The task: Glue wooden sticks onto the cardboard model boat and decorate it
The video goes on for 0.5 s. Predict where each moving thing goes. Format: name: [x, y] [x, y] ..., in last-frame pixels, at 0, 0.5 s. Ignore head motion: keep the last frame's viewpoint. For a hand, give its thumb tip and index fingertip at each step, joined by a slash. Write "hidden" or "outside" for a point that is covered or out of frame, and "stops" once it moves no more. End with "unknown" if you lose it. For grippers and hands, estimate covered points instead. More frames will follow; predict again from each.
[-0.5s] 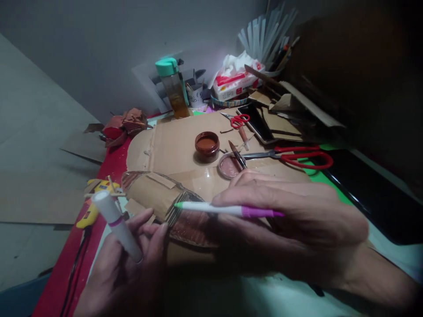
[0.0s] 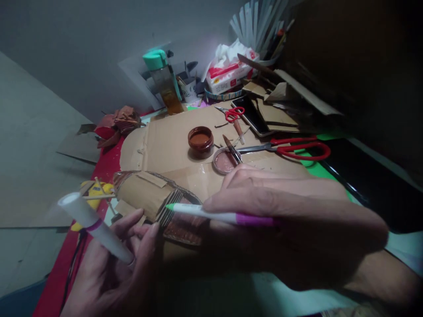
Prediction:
right hand: [214, 214]/[202, 217] [208, 226]/[196, 222]

